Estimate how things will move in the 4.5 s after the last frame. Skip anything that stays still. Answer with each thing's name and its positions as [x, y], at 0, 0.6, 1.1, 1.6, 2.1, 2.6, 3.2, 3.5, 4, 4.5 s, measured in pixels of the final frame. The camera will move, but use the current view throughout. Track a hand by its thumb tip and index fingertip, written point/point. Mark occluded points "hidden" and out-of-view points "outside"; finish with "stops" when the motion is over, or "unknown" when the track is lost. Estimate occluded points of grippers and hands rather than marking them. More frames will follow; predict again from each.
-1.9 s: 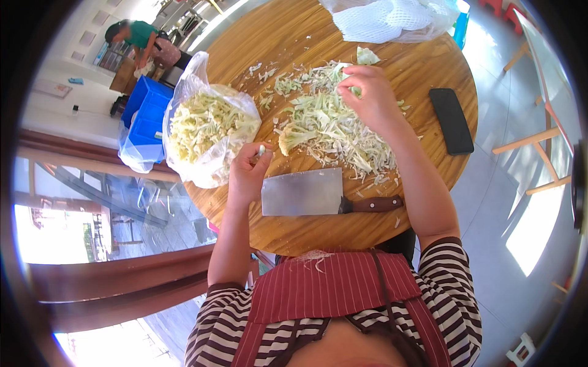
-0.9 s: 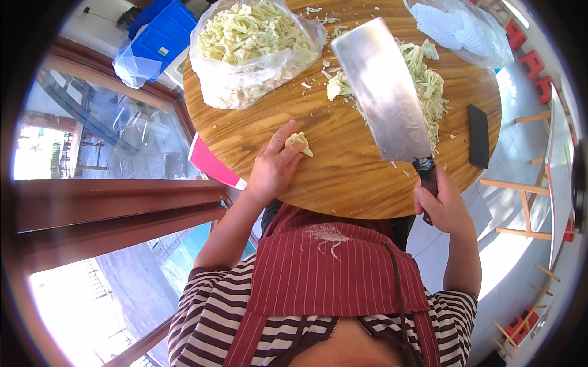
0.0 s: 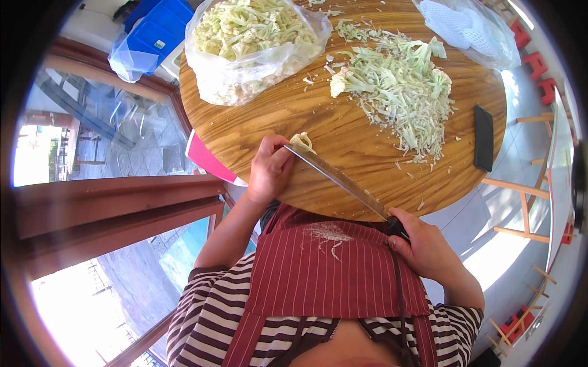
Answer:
steel cleaver with wooden handle: [345, 184] [347, 184] [344, 181] [350, 168] [365, 171] [363, 168] [355, 174] [354, 170] [365, 169] [366, 165]
small cauliflower floret: [300, 143] [303, 142] [301, 138] [297, 134] [306, 124] [310, 133] [309, 134] [310, 132] [309, 126] [318, 132]
left hand: [290, 154]/[292, 150] [292, 152]/[293, 147] [292, 149]/[293, 145] [293, 146]/[294, 142] [290, 159]/[297, 147] [299, 138]/[302, 133] [303, 142]/[305, 138] [301, 141]/[303, 137] [300, 133]/[300, 122] [307, 130]/[305, 128]
right hand: [392, 242]/[394, 209] [392, 241]/[395, 209] [387, 235]/[394, 209] [392, 214]/[401, 208] [403, 218]/[407, 223] [402, 231]/[404, 209] [395, 229]/[400, 205] [395, 223]/[400, 207] [404, 213]/[408, 222] [401, 226]/[406, 208]

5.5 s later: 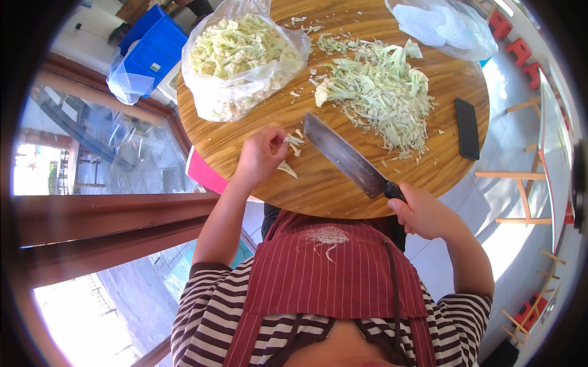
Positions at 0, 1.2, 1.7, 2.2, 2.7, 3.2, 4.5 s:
steel cleaver with wooden handle: [353, 163] [407, 162] [415, 164] [439, 170] [436, 156] [389, 125] [400, 120]
small cauliflower floret: [293, 143] [308, 121] hidden hidden hidden hidden hidden
fan-shaped cauliflower floret with long stem: [328, 92] [328, 92] [328, 92] [328, 92] [328, 103] [328, 117] [311, 88]
left hand: [285, 143]/[282, 138] [300, 125]/[312, 118] [249, 39]/[245, 18] [237, 34]/[232, 21] [341, 102]/[341, 88] [320, 124]/[325, 109] [316, 98]/[318, 80]
right hand: [391, 205]/[399, 205] [431, 220]/[427, 212] [435, 226]/[430, 214] [448, 235]/[446, 220] [442, 225]/[442, 207] [403, 180]/[410, 157] [363, 91]/[354, 89]

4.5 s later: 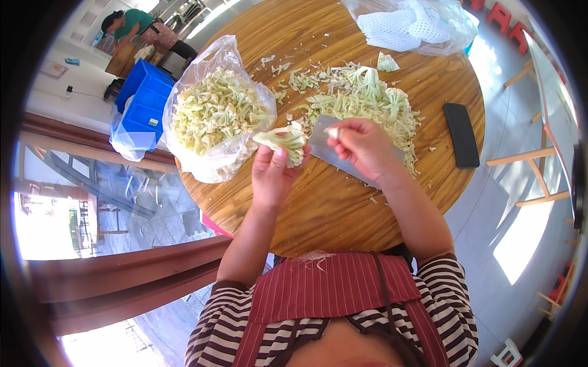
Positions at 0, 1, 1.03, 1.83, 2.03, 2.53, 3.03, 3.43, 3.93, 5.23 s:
fan-shaped cauliflower floret with long stem: [284, 142] [298, 153] [299, 153] [296, 156] [297, 152] [301, 152] [285, 147] [300, 157] [312, 156] [314, 159]
left hand: [291, 152]/[289, 132] [298, 159]/[297, 147] [302, 160]/[299, 146] [295, 163]/[287, 147] [300, 163]/[298, 150] [305, 163]/[306, 150] [277, 149]/[279, 137] [308, 161]/[298, 151] [318, 162]/[311, 146] [313, 165]/[313, 137]
right hand: [335, 133]/[327, 132] [321, 159]/[317, 159] [322, 159]/[318, 159] [355, 116]/[352, 108] [331, 143]/[328, 139] [323, 160]/[319, 162] [343, 139]/[341, 142] [324, 147]/[323, 144] [326, 150]/[322, 149] [319, 153]/[317, 150]

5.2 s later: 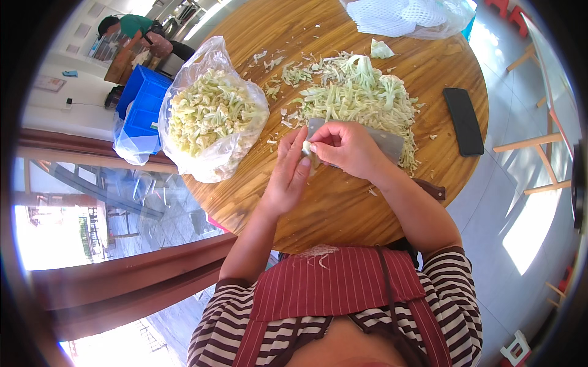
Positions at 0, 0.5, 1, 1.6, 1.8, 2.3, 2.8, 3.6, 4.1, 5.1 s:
fan-shaped cauliflower floret with long stem: [310, 152] [311, 155] [307, 164] [263, 150] [280, 163] [304, 162] [301, 175] [292, 166] [248, 182] [295, 179]
left hand: [309, 159]/[307, 131] [303, 154]/[309, 139] [301, 160]/[302, 149] [248, 150]/[249, 136] [287, 160]/[280, 136] [309, 153]/[308, 143] [310, 173]/[309, 175] [299, 164]/[296, 156] [254, 168]/[254, 166] [306, 168]/[305, 164]
right hand: [314, 146]/[312, 143] [318, 148]/[316, 146] [315, 152]/[312, 154] [342, 110]/[338, 109] [336, 122]/[331, 123] [324, 135]/[317, 129] [311, 162]/[311, 160] [311, 167]/[309, 161] [310, 158]/[305, 163] [318, 139]/[312, 143]

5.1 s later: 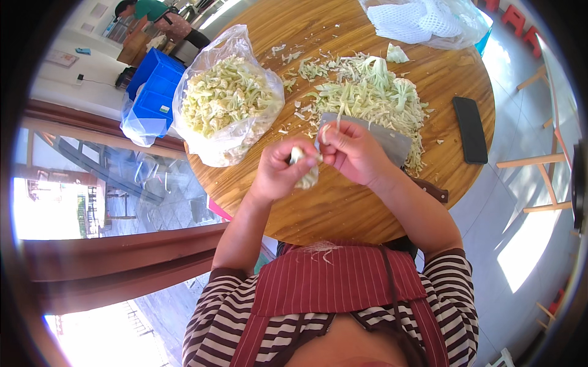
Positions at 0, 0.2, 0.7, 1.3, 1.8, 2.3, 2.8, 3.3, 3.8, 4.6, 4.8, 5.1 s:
fan-shaped cauliflower floret with long stem: [304, 168] [269, 164] [274, 144] [316, 157] [297, 168] [305, 171] [304, 171] [185, 111] [311, 164] [313, 157] [313, 158] [316, 163]
left hand: [315, 159]/[315, 154] [275, 153]/[276, 146] [265, 142]/[270, 115] [306, 148]/[314, 130] [294, 154]/[304, 144] [317, 162]/[312, 149] [315, 162]/[313, 153] [198, 111]/[191, 91] [305, 160]/[304, 134] [312, 159]/[311, 143] stops
right hand: [330, 131]/[323, 134] [345, 112]/[343, 107] [345, 117]/[341, 111] [322, 145]/[322, 133] [333, 138]/[329, 134] [322, 145]/[320, 140] [326, 153]/[323, 153] [354, 109]/[353, 103] [319, 154]/[317, 147] stops

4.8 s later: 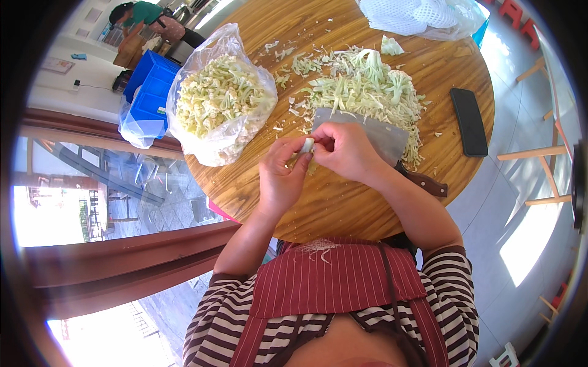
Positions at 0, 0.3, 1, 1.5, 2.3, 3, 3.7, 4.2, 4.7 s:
steel cleaver with wooden handle: [377, 140] [377, 140] [377, 140] [377, 140] [377, 140] [352, 139] [320, 198] [329, 212] [326, 207]
fan-shaped cauliflower floret with long stem: [308, 154] [311, 159] [307, 157] [311, 151] [287, 174] [293, 188] [298, 189] [300, 187] [303, 187]
left hand: [308, 155]/[308, 140] [306, 151]/[308, 138] [298, 148]/[301, 132] [308, 145]/[307, 128] [289, 166]/[290, 153] [285, 199]/[276, 180] [291, 200]/[287, 192] [292, 200]/[289, 192] [295, 200]/[291, 194]
right hand: [313, 150]/[313, 142] [315, 146]/[314, 143] [320, 134]/[317, 124] [317, 140]/[318, 137] [356, 100]/[353, 92] [411, 173]/[407, 150] [385, 231]/[388, 212] [388, 244]/[394, 228] [382, 238]/[391, 224]

